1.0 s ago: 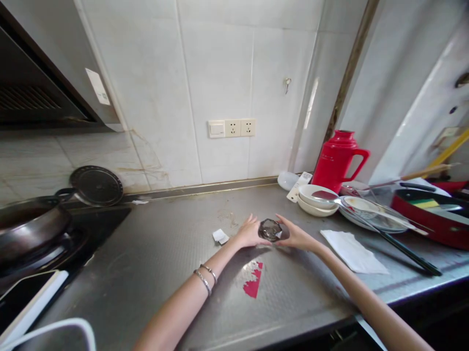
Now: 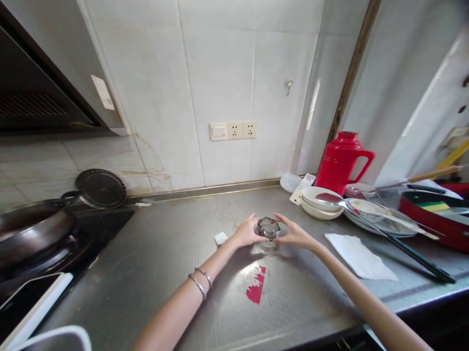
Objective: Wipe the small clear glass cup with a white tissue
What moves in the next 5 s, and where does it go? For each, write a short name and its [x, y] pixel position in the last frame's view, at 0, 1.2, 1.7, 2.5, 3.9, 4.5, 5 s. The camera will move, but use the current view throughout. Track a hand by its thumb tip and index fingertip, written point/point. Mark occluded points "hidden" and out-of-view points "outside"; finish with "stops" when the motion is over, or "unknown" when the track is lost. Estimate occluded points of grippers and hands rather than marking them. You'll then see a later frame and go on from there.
small clear glass cup: [268, 229] [160, 247] stops
small folded white tissue: [221, 239] [221, 239] [221, 239] [221, 239] [217, 235] [206, 242] [202, 250]
left hand: [270, 244]/[267, 222] [159, 262]/[161, 238] [157, 266]/[160, 241] [158, 266]/[162, 241] [204, 245]/[207, 235] [203, 245]/[207, 239] [208, 247]/[203, 256]
right hand: [275, 240]/[273, 214] [167, 259]/[168, 228] [165, 263]/[167, 232] [166, 262]/[169, 232] [220, 236]/[218, 239] [209, 233]/[210, 237] [204, 249]/[204, 230]

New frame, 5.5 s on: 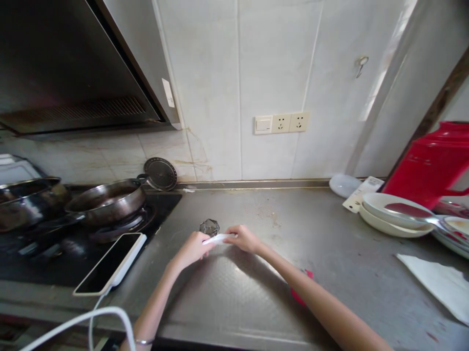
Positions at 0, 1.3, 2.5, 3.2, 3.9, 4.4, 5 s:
small clear glass cup: [210, 229] [208, 229] [260, 222] [269, 228] [270, 230] stops
small folded white tissue: [218, 239] [208, 238] [260, 231] [268, 238] [268, 240] [268, 240] [261, 243]
left hand: [216, 244]/[211, 254] [203, 242]/[206, 225] [254, 234]/[256, 217] [261, 239]/[264, 225] [262, 240]/[267, 228] [264, 241]/[267, 226] [255, 233]/[254, 231]
right hand: [224, 240]/[224, 241] [213, 243]/[211, 221] [266, 237]/[260, 214] [275, 243]/[268, 220] [276, 245]/[268, 222] [276, 246]/[268, 222] [285, 237]/[281, 213]

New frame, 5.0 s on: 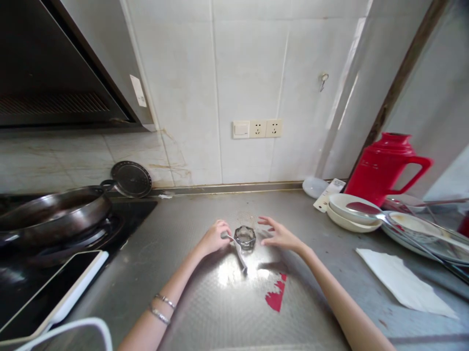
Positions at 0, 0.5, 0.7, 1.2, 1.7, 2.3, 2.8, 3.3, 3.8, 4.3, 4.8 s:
small clear glass cup: [245, 239] [245, 239] [245, 239] [244, 239] [245, 237] [244, 234] [243, 233] [240, 231] [242, 228] [234, 235] [232, 227]
small folded white tissue: [238, 251] [249, 237] [244, 233] [262, 216] [260, 218] [244, 227] [245, 231] [241, 231] [245, 229] [237, 233] [234, 230]
left hand: [232, 240]/[231, 238] [239, 230]/[235, 233] [242, 230]/[238, 234] [249, 253]/[235, 221] [253, 251]/[241, 227] [251, 248]/[241, 224] [248, 247]/[243, 220] [243, 241]/[238, 217] [246, 240]/[239, 214] [229, 216]/[243, 228] [224, 218]/[235, 219]
right hand: [261, 242]/[258, 218] [250, 235]/[242, 228] [244, 239]/[242, 229] [264, 217]/[266, 218] [261, 220]/[259, 220] [253, 235]/[244, 233] [261, 237]/[244, 234] [253, 241]/[240, 239] [252, 237]/[250, 237] [242, 240]/[246, 241] [244, 241]/[237, 237]

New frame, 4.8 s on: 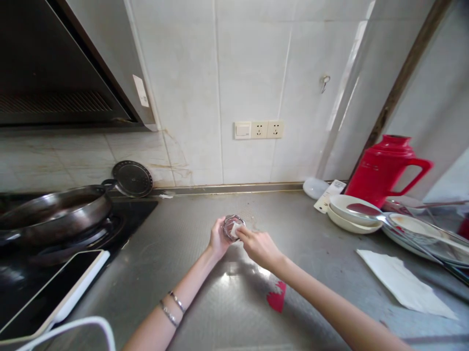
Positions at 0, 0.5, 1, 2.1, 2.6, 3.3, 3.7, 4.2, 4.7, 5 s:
left hand: [225, 218]/[236, 220] [222, 217]/[233, 217] [230, 215]/[239, 226] [230, 208]/[244, 215] [236, 211]/[244, 216] [228, 206]/[242, 213] [233, 211]/[241, 216] [230, 208]/[241, 210] [234, 211]/[238, 216] [228, 211]/[232, 214]
right hand: [246, 241]/[238, 238] [233, 243]/[231, 240] [239, 243]/[238, 244] [244, 237]/[236, 235] [251, 233]/[240, 231] [245, 236]/[237, 234] [242, 237]/[234, 233] [241, 235]/[234, 231] [241, 237]/[232, 235] [232, 242]/[225, 232]

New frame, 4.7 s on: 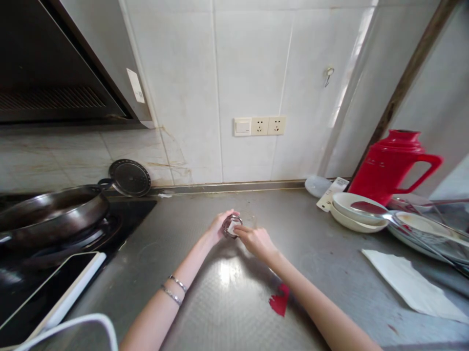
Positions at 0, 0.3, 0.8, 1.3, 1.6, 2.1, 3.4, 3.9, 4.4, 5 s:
left hand: [234, 211]/[238, 215] [228, 211]/[232, 213] [224, 204]/[240, 211] [228, 209]/[235, 211] [226, 209]/[237, 210] [230, 210]/[240, 216] [233, 215]/[240, 221] [225, 208]/[233, 212] [224, 203]/[239, 210] [232, 207]/[238, 210]
right hand: [241, 238]/[232, 235] [232, 243]/[225, 233] [240, 237]/[232, 233] [234, 240]/[228, 231] [234, 235]/[229, 230] [241, 239]/[236, 239] [245, 240]/[240, 242] [234, 242]/[226, 232] [242, 238]/[232, 237] [241, 239]/[232, 228]

